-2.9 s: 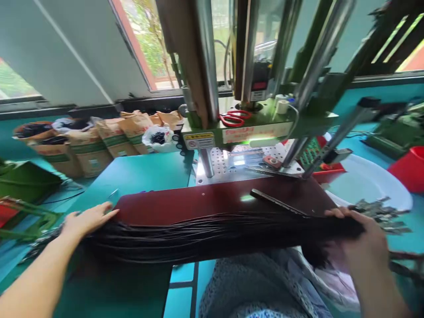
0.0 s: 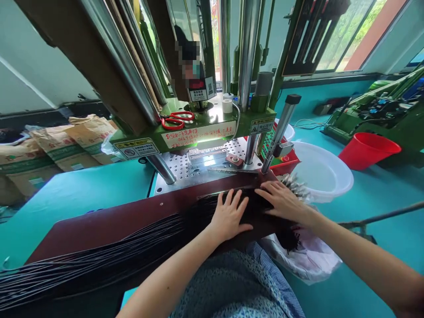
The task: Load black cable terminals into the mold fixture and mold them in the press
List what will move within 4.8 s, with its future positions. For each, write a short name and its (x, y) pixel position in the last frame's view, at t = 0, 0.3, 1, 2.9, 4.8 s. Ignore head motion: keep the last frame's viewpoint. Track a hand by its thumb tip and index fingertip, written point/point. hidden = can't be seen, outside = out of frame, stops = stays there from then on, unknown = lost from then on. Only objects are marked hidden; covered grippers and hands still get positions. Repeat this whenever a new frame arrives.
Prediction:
left hand: (253, 221)/(249, 195) (232, 206)/(232, 194) (205, 202)/(199, 204) unknown
right hand: (265, 204)/(257, 190) (273, 215)/(266, 208) (257, 207)/(252, 190) unknown

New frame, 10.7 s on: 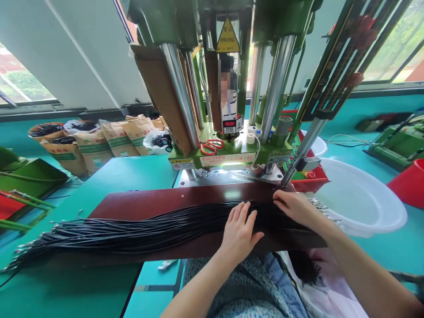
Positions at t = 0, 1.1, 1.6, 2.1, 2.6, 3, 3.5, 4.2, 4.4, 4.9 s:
small bunch of black cables: hidden hidden hidden hidden (262, 198) (279, 242) (292, 231) (283, 231) (275, 234) (259, 264)
left hand: (260, 230)/(257, 210) (268, 222)/(257, 201) (258, 227)/(263, 224) (253, 206)/(248, 206) (249, 199)/(247, 202) (251, 260)/(247, 259) (252, 201)/(251, 199) (263, 204)/(262, 211) (264, 245)/(262, 254) (267, 249)/(267, 253)
right hand: (275, 199)/(273, 202) (267, 186)/(260, 185) (273, 225)/(270, 216) (281, 226)/(278, 218) (285, 211)/(276, 195) (299, 211)/(286, 208) (304, 211)/(294, 209) (304, 213)/(293, 204) (301, 209)/(295, 202) (248, 240)/(237, 229)

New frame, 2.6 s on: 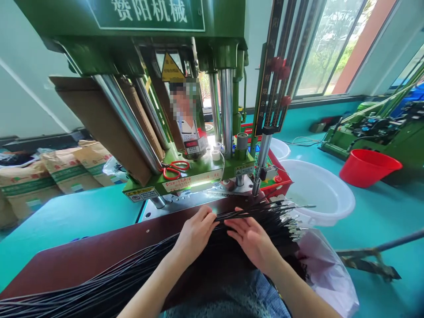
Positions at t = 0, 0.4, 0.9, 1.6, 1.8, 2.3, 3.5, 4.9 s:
small bunch of black cables: (229, 216) (249, 263) (260, 246) (252, 248) (245, 254) (229, 297) (196, 311) outside
slotted metal fixture bar: (231, 193) (231, 193) (231, 193) (231, 193) (231, 193) (231, 193) (225, 193) (225, 227)
left hand: (216, 220)/(216, 223) (225, 292)/(222, 291) (227, 218)/(225, 216) (231, 223)/(231, 230) (237, 270)/(236, 280) (234, 277)/(239, 280) (208, 237)/(215, 241) (230, 251)/(230, 255)
right hand: (249, 228)/(241, 210) (262, 224)/(249, 224) (268, 221)/(260, 221) (269, 223)/(259, 215) (264, 221)/(259, 214) (216, 271)/(205, 260) (241, 199)/(236, 196) (232, 240)/(228, 231)

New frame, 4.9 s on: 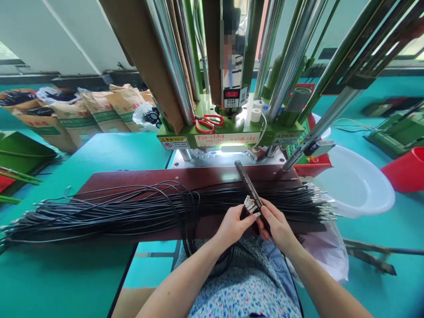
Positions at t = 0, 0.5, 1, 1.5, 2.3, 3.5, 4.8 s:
small bunch of black cables: (222, 256) (221, 255) (222, 257) (223, 257) (219, 260) (218, 261) (213, 261)
left hand: (256, 214)/(254, 217) (247, 199)/(247, 204) (252, 205)/(249, 213) (244, 197)/(240, 205) (224, 189)/(226, 192) (224, 186)/(225, 196) (225, 189)/(222, 205)
right hand: (260, 205)/(253, 196) (266, 204)/(261, 191) (258, 209)/(256, 193) (264, 207)/(258, 193) (262, 209)/(256, 196) (263, 209)/(254, 197) (260, 211)/(251, 200)

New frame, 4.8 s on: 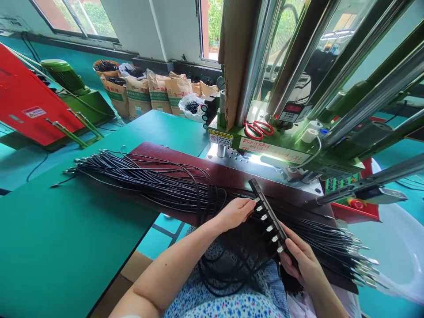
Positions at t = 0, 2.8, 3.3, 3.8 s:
small bunch of black cables: (229, 267) (250, 249) stops
slotted metal fixture bar: (272, 218) (297, 216) (297, 216) (287, 209)
left hand: (257, 200)/(249, 215) (190, 242)/(193, 239) (195, 238)/(194, 235) (224, 271)/(238, 265)
right hand: (286, 238)/(275, 221) (270, 268)/(268, 270) unknown

